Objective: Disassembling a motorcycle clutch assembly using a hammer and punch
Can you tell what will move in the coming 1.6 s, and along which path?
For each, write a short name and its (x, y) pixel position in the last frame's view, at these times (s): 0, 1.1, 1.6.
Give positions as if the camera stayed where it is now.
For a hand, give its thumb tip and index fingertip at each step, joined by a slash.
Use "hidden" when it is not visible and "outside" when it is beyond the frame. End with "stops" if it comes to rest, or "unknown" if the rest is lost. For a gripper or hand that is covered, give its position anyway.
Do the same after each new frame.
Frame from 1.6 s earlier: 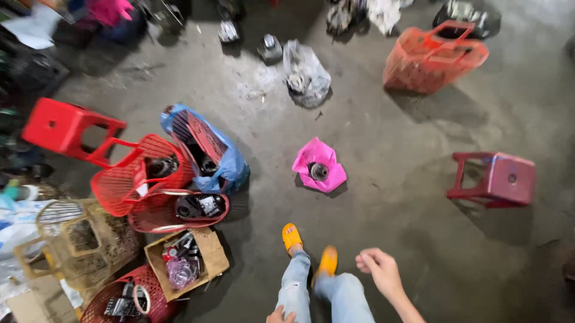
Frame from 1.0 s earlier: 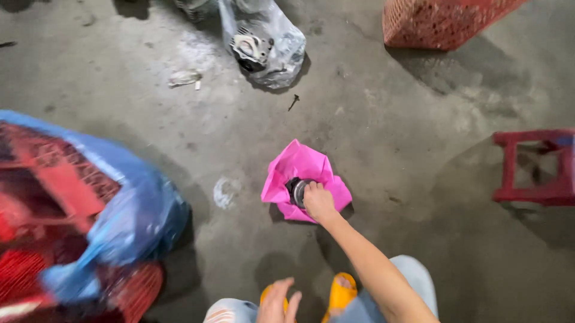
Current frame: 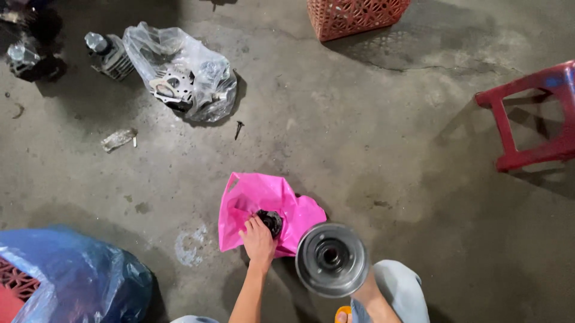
silver clutch drum with shaft: (332, 258) (313, 247) (313, 234)
black round clutch shoe assembly: (269, 223) (261, 210) (233, 217)
bright pink plastic bag: (270, 210) (257, 199) (254, 229)
left hand: (270, 236)/(254, 216) (274, 227)/(268, 213) (249, 229)/(218, 208)
right hand: (327, 265)/(323, 238) (314, 265)/(313, 252) (313, 253)/(316, 239)

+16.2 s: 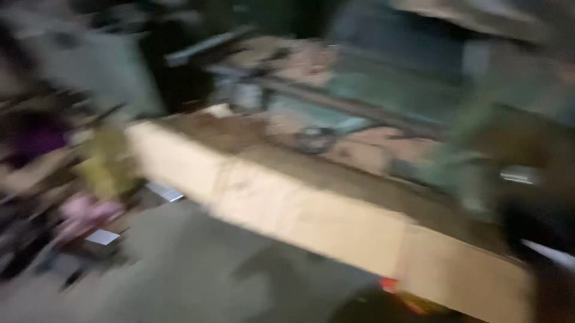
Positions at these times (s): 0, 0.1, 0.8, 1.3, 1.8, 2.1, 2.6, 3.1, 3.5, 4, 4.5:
right hand: (427, 218)/(422, 212) (385, 222)/(381, 218) outside outside outside outside outside outside outside outside outside

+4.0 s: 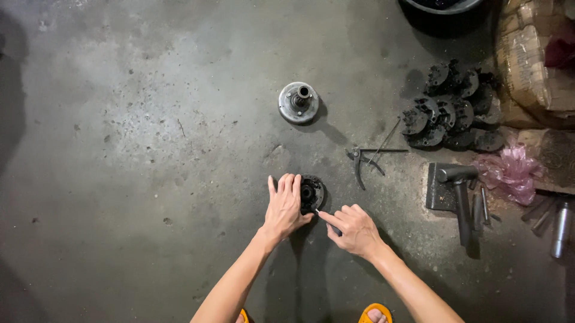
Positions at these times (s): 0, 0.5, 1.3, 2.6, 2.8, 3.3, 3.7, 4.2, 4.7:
screwdriver with thick black handle: (334, 227) (336, 220) (347, 219) (337, 221) (337, 222) (357, 208) (339, 222) (352, 221) (348, 220)
left hand: (308, 218)/(297, 176) (311, 217)/(300, 178) (309, 210)/(308, 209) (307, 213)/(304, 174) (306, 212)/(309, 172) (315, 216)/(308, 178) (317, 212)/(309, 177) (310, 211)/(310, 211) (309, 198)/(288, 165)
right hand: (328, 224)/(321, 215) (328, 219)/(326, 216) (341, 213)/(338, 212) (328, 218)/(323, 211) (327, 218)/(322, 210) (330, 220)/(326, 212) (329, 211)/(327, 210) (344, 218)/(342, 219) (341, 217)/(338, 219)

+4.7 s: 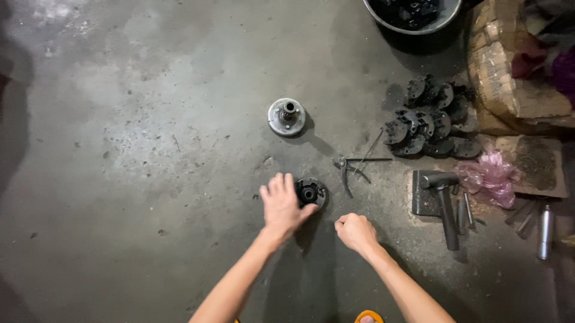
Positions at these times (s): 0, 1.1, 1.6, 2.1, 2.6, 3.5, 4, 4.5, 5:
black round clutch shoe assembly: (309, 194) (313, 197) (312, 197) (313, 192) (312, 193) (308, 197) (303, 205) (304, 210) (312, 211)
screwdriver with thick black handle: (348, 229) (338, 224) (350, 213) (328, 225) (356, 188) (357, 202) stops
dark metal hammer: (445, 205) (445, 205) (445, 205) (445, 205) (445, 205) (377, 224) (322, 214) (324, 220) (334, 218)
left hand: (309, 207)/(289, 176) (307, 223)/(302, 181) (310, 221)/(301, 183) (310, 216)/(303, 180) (310, 218)/(311, 211) (314, 221)/(296, 181) (313, 224)/(298, 187) (315, 228)/(299, 190) (316, 230)/(305, 188)
right hand: (341, 226)/(338, 228) (321, 223)/(318, 216) (323, 222)/(318, 214) (319, 214)/(316, 212) (352, 197)/(362, 179) (374, 251)/(378, 232) (327, 239)/(329, 214) (329, 243)/(330, 216) (339, 244)/(341, 220)

